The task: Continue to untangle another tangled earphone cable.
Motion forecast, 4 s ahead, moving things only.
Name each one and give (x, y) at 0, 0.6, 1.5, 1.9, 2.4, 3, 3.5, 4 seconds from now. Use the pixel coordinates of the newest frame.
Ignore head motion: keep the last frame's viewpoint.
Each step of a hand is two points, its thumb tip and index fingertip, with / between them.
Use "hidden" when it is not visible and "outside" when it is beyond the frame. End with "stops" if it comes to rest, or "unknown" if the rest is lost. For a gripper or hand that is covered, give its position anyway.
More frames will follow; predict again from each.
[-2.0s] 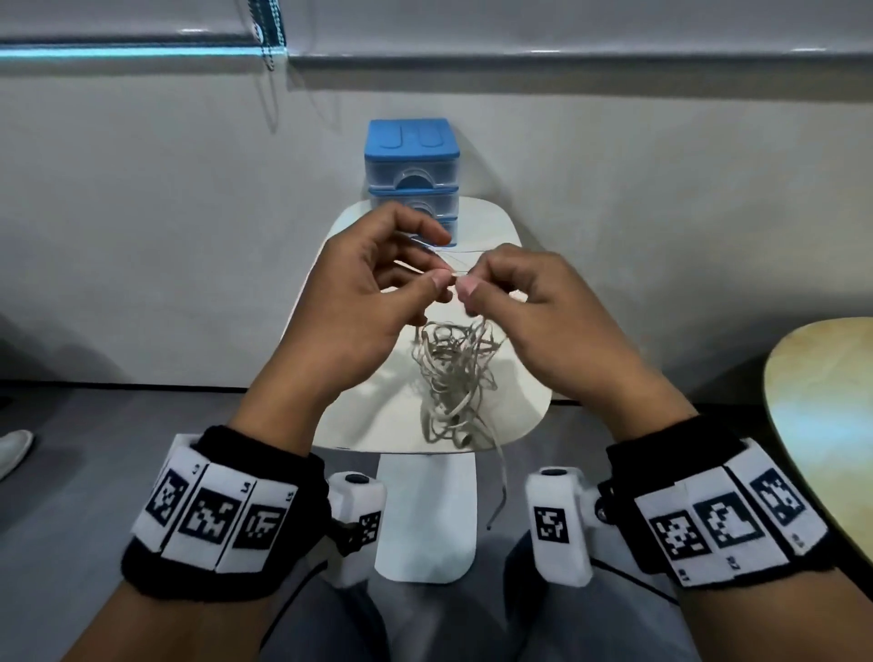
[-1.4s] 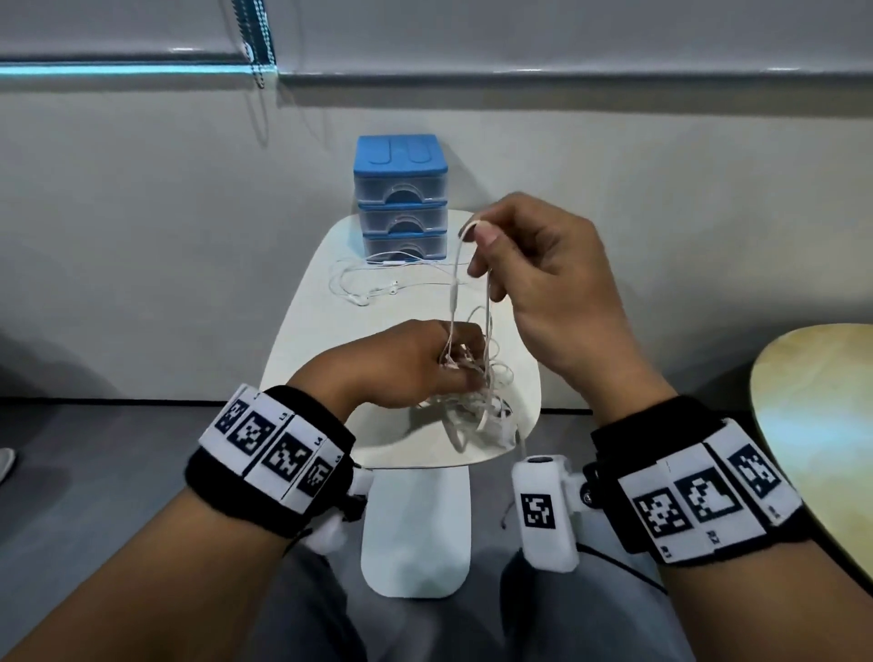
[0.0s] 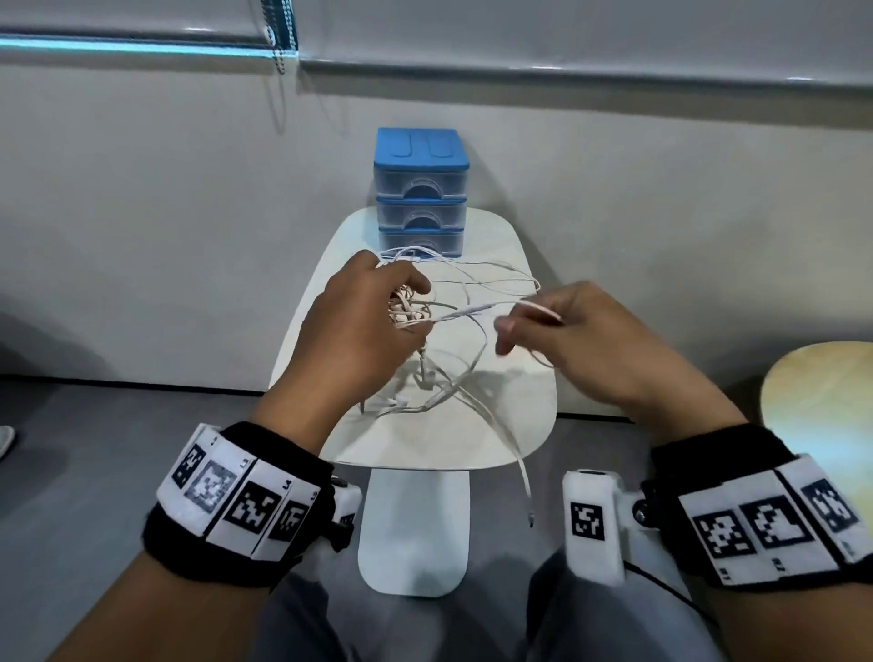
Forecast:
tangled bundle of white earphone cables: (417, 341) (403, 342) (423, 348) (434, 344) (436, 342) (436, 346) (426, 339) (424, 345)
left hand: (432, 321)/(431, 288) (412, 320)/(413, 295) (414, 321)/(433, 320) (443, 326)/(449, 312) (434, 323)/(450, 316) (445, 341)/(445, 329) (430, 330)/(437, 314) (430, 349)/(450, 300)
right hand: (496, 319)/(503, 350) (598, 208)/(555, 243) (497, 252)/(478, 264) (467, 303)/(471, 312) (478, 290)/(483, 305) (491, 285)/(489, 295) (469, 297)/(468, 317) (589, 208)/(585, 225)

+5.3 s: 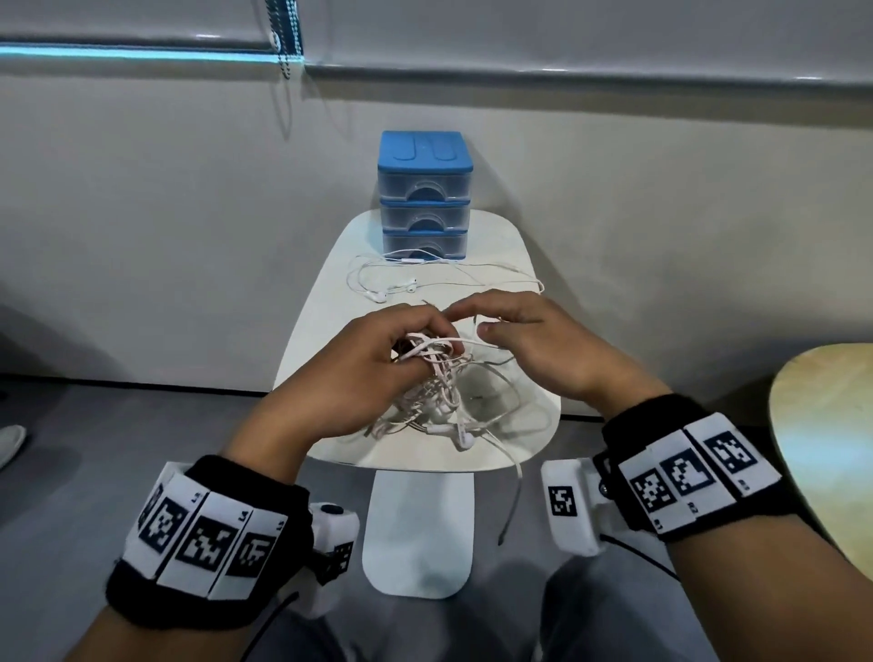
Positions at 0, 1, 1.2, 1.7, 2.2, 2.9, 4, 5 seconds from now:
tangled bundle of white earphone cables: (436, 379) (433, 379) (433, 377) (411, 343) (418, 359) (390, 361) (425, 399) (412, 400)
left hand: (431, 364)/(462, 352) (435, 347)/(454, 347) (441, 344)/(454, 345) (424, 313)/(427, 306) (434, 346)/(402, 331) (379, 343)/(372, 334) (432, 382)/(429, 373) (444, 389)/(435, 351)
right hand: (480, 333)/(441, 326) (496, 335)/(487, 338) (474, 352)/(462, 353) (408, 385)/(441, 397) (509, 233)/(509, 266) (624, 211)/(613, 226) (459, 378)/(459, 393) (445, 399)/(439, 406)

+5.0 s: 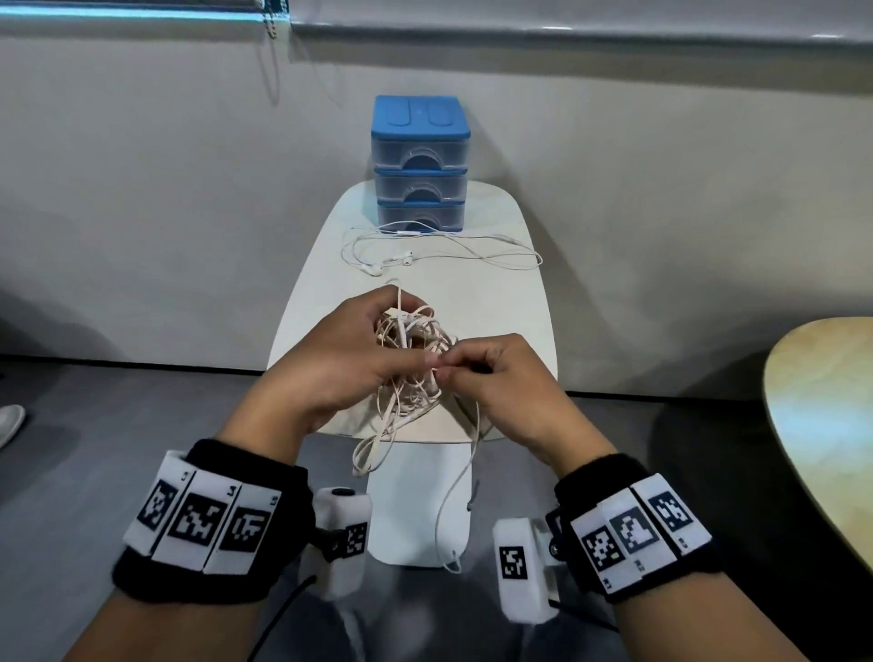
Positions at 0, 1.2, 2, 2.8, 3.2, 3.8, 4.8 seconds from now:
tangled bundle of white earphone cables: (406, 371) (410, 349) (432, 350) (440, 360) (423, 372) (411, 350) (400, 337)
left hand: (439, 359)/(430, 322) (402, 331)/(354, 262) (428, 291)/(445, 273) (435, 295)/(452, 310) (406, 310)/(421, 316) (421, 291)/(416, 307) (409, 277)/(407, 279)
right hand: (440, 371)/(433, 376) (435, 311)/(439, 315) (421, 274)/(393, 270) (432, 278)/(460, 329) (393, 302)/(430, 337) (485, 128)/(531, 149) (640, 201)/(637, 215)

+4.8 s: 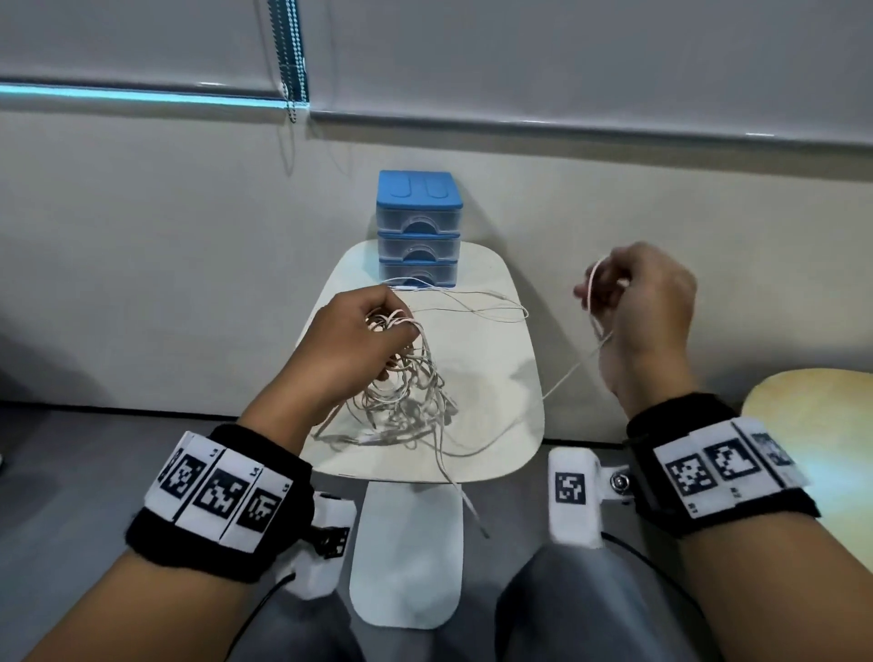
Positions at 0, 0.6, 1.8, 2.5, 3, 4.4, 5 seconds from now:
tangled bundle of white earphone cables: (404, 382) (412, 390) (434, 428) (406, 424) (413, 416) (401, 416) (401, 409)
left hand: (412, 329)/(410, 330) (414, 333)/(417, 337) (456, 397)/(439, 410) (430, 402)/(414, 402) (434, 381)/(447, 362) (437, 385)/(435, 388) (440, 389)/(428, 353)
right hand: (608, 269)/(606, 281) (498, 357)/(510, 347) (471, 367)/(473, 375) (466, 362)/(442, 320) (450, 381)/(453, 392) (665, 255)/(655, 284) (451, 385)/(448, 401)

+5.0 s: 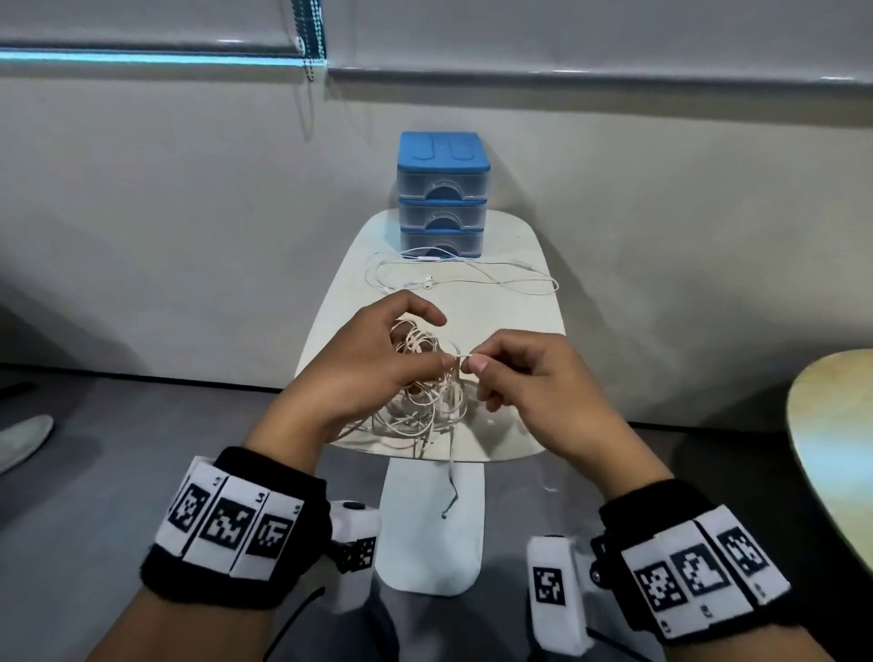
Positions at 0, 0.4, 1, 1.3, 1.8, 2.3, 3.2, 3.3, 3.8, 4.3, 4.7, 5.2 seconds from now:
tangled bundle of white earphone cables: (423, 385) (431, 383) (446, 377) (453, 380) (441, 370) (443, 394) (441, 380) (436, 384) (421, 392) stops
left hand: (463, 365)/(451, 326) (427, 364)/(449, 317) (442, 351)/(437, 271) (454, 351)/(454, 263) (427, 336)/(449, 248) (494, 368)/(497, 324) (487, 322)/(478, 340) (490, 333)/(479, 350) (467, 337)/(469, 357) (478, 341)/(475, 353) (467, 373)/(463, 372) (465, 347)/(467, 358)
right hand: (476, 360)/(472, 377) (482, 379)/(482, 393) (472, 347)/(490, 382) (467, 335)/(467, 353) (544, 248)/(534, 260) (513, 211)/(511, 234) (493, 318)/(500, 342) (507, 289)/(513, 318) (697, 183)/(709, 193) (473, 312)/(494, 338) (746, 131)/(735, 135) (799, 137)/(816, 173)

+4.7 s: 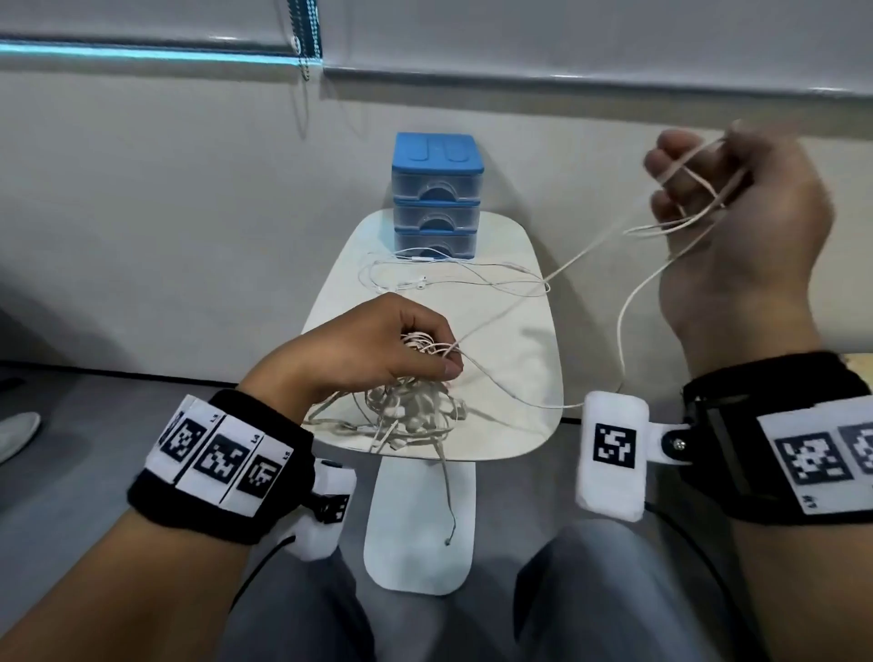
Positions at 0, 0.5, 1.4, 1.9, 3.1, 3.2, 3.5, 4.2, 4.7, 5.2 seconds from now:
tangled bundle of white earphone cables: (412, 393) (408, 391) (417, 394) (421, 401) (418, 372) (419, 373) (411, 374) (437, 378) (428, 369) (436, 377)
left hand: (457, 372)/(453, 371) (456, 347)/(457, 358) (440, 347)/(446, 351) (421, 383)/(440, 350) (429, 320)/(434, 293) (428, 321)/(442, 295) (384, 345)/(435, 312) (425, 352)/(436, 337) (424, 339)/(449, 322) (434, 347)/(437, 341)
right hand: (729, 139)/(719, 143) (780, 147)/(796, 182) (463, 369)/(458, 382) (492, 366)/(495, 376) (432, 402)/(453, 428) (430, 410)/(450, 435) (502, 366)/(501, 388) (507, 338)/(514, 371) (483, 366)/(491, 389) (485, 355)/(492, 369)

